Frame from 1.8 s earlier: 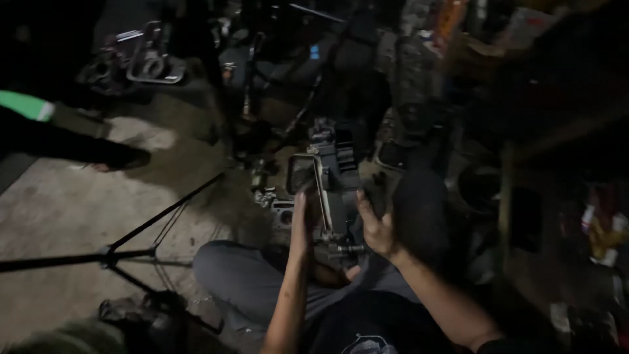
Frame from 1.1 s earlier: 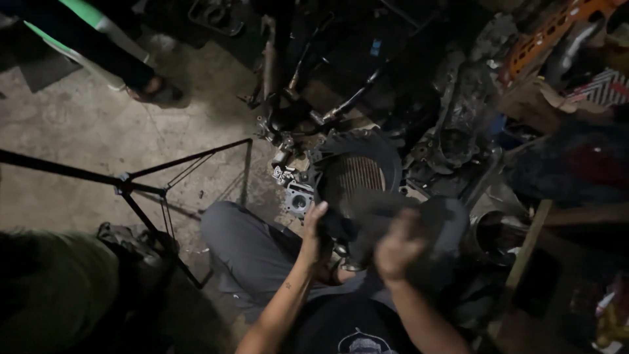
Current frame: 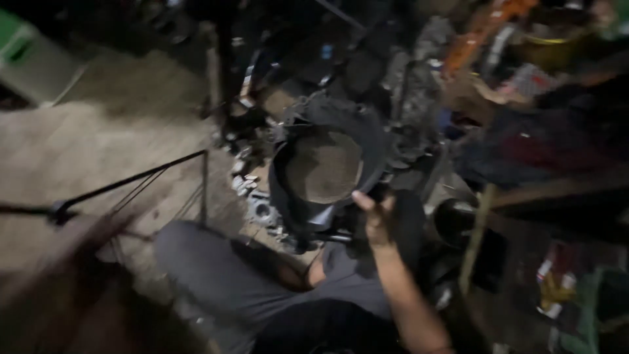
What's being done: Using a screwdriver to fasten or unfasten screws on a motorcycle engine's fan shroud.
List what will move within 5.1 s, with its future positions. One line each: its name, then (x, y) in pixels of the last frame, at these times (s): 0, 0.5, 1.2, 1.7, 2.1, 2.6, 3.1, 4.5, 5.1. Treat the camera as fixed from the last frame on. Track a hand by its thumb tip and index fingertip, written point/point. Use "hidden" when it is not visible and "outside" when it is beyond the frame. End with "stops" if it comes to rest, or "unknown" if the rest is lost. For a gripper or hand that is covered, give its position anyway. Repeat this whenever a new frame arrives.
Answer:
radiator with black fan shroud: (324, 169) (342, 157) (342, 157) (343, 155) (331, 153) (298, 190) (298, 196) (281, 201) (286, 198)
dark cleaning rag: (403, 218) (410, 220) (407, 218) (411, 210) (396, 212) (339, 228) (340, 233) (307, 177) (273, 186)
right hand: (353, 188)/(363, 173) (367, 178)/(381, 173) (373, 182)/(376, 172) (370, 178)/(370, 174) (361, 177)/(365, 165) (324, 200)/(325, 189) (324, 202)/(324, 185) (300, 173)/(306, 165) (278, 195)/(270, 184)

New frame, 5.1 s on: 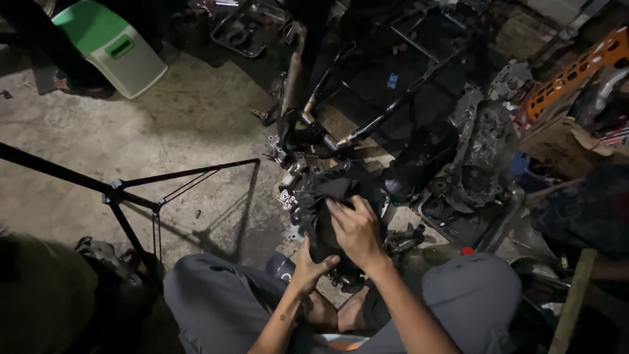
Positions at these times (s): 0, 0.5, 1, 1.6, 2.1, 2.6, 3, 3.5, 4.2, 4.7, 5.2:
radiator with black fan shroud: (339, 218) (343, 217) (336, 216) (334, 218) (340, 217) (333, 221) (319, 205) (300, 205) (301, 205) (311, 206) (308, 215)
dark cleaning rag: (330, 202) (324, 223) (319, 226) (317, 214) (322, 233) (345, 221) (409, 208) (320, 236) (401, 208) (390, 225) (407, 224)
left hand: (337, 255)/(324, 227) (331, 252)/(321, 224) (295, 228)/(316, 217) (301, 230)/(312, 217) (306, 227)/(315, 218) (307, 232)/(302, 213) (290, 236)/(297, 225) (284, 228)/(279, 211) (280, 228)/(279, 210) (274, 242)/(282, 229) (268, 237)/(279, 224)
right hand: (334, 213)/(327, 199) (327, 242)/(318, 228) (313, 248)/(311, 240) (318, 233)/(325, 219) (317, 253)/(317, 226) (355, 212)/(354, 214) (411, 195)/(422, 178) (329, 252)/(319, 240) (413, 196)/(425, 193) (406, 213)/(399, 198) (435, 205)/(416, 193)

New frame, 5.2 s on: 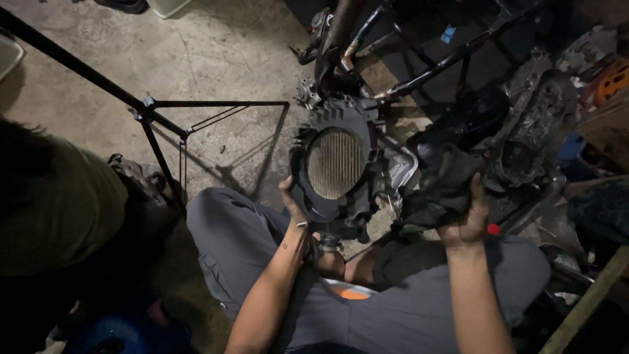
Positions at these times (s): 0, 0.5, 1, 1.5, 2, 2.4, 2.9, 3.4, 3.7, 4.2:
radiator with black fan shroud: (334, 165) (360, 176) (383, 187) (375, 182) (380, 181) (369, 181) (358, 177) (354, 173) (350, 173) (344, 163)
dark cleaning rag: (442, 187) (453, 190) (377, 184) (360, 194) (371, 206) (454, 168) (360, 195) (404, 188) (374, 196) (469, 183)
left hand: (292, 180)/(304, 169) (312, 182)/(322, 172) (367, 187)/(355, 169) (352, 187)/(351, 169) (358, 187)/(357, 172) (351, 183)/(349, 169) (339, 178)/(336, 169) (335, 172)/(335, 163) (334, 169)/(326, 163) (310, 163)/(324, 161)
right hand: (480, 172)/(461, 156) (486, 176)/(471, 160) (388, 181)/(393, 170) (357, 192)/(350, 190) (361, 230)/(371, 218) (458, 159)/(461, 153) (363, 207)/(362, 199) (391, 189)/(394, 190) (368, 207)/(372, 201) (480, 163)/(488, 166)

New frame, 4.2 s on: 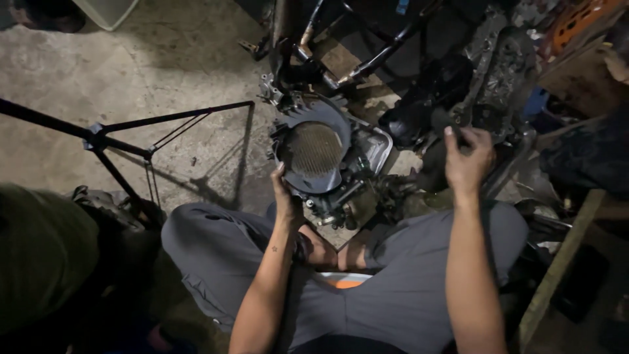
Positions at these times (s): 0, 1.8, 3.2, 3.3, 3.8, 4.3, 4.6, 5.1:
radiator with black fan shroud: (314, 153) (297, 148) (314, 150) (315, 150) (329, 153) (329, 157) stops
gray plastic shroud ring: hidden hidden (355, 127) (332, 142) (320, 152) (341, 149) (374, 136) (377, 132)
left hand: (280, 160)/(295, 155) (266, 170)/(278, 171) (264, 161)/(286, 150) (268, 165)/(284, 154) (281, 173)/(290, 169) (284, 176)/(289, 173) (286, 177)/(292, 176) (283, 168)/(293, 163)
right hand: (448, 131)/(456, 132) (348, 167)/(347, 154) (384, 151)/(387, 139) (368, 160)/(372, 146) (360, 162)/(370, 162) (384, 146)/(387, 146) (421, 129)/(418, 132) (423, 127)/(422, 130)

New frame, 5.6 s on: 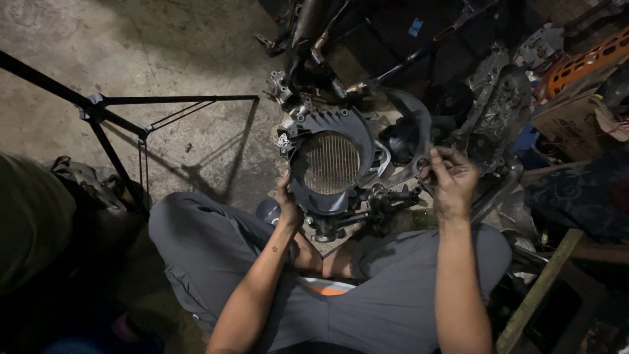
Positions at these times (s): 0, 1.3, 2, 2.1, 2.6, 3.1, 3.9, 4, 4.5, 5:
radiator with black fan shroud: (328, 165) (325, 164) (326, 165) (328, 165) (336, 171) (350, 183) (359, 193) (358, 192) (346, 179) (335, 173)
gray plastic shroud ring: (393, 140) (332, 146) (340, 149) (347, 149) (367, 160) (357, 182) (363, 190) (366, 188) (356, 174) (341, 167)
left hand: (281, 171)/(295, 168) (275, 167)/(301, 160) (273, 171)/(298, 162) (274, 170)/(297, 162) (285, 165)/(309, 159) (298, 168)/(317, 166) (312, 170)/(331, 172) (309, 170)/(332, 172) (297, 173)/(311, 169) (284, 168)/(310, 166)
right hand: (431, 151)/(431, 151) (368, 175)/(368, 177) (385, 165)/(398, 150) (390, 165)/(400, 149) (415, 157)/(421, 144) (407, 157)/(408, 147) (408, 153)/(405, 148) (414, 150)/(411, 145) (404, 159)/(410, 148) (376, 183)/(383, 154)

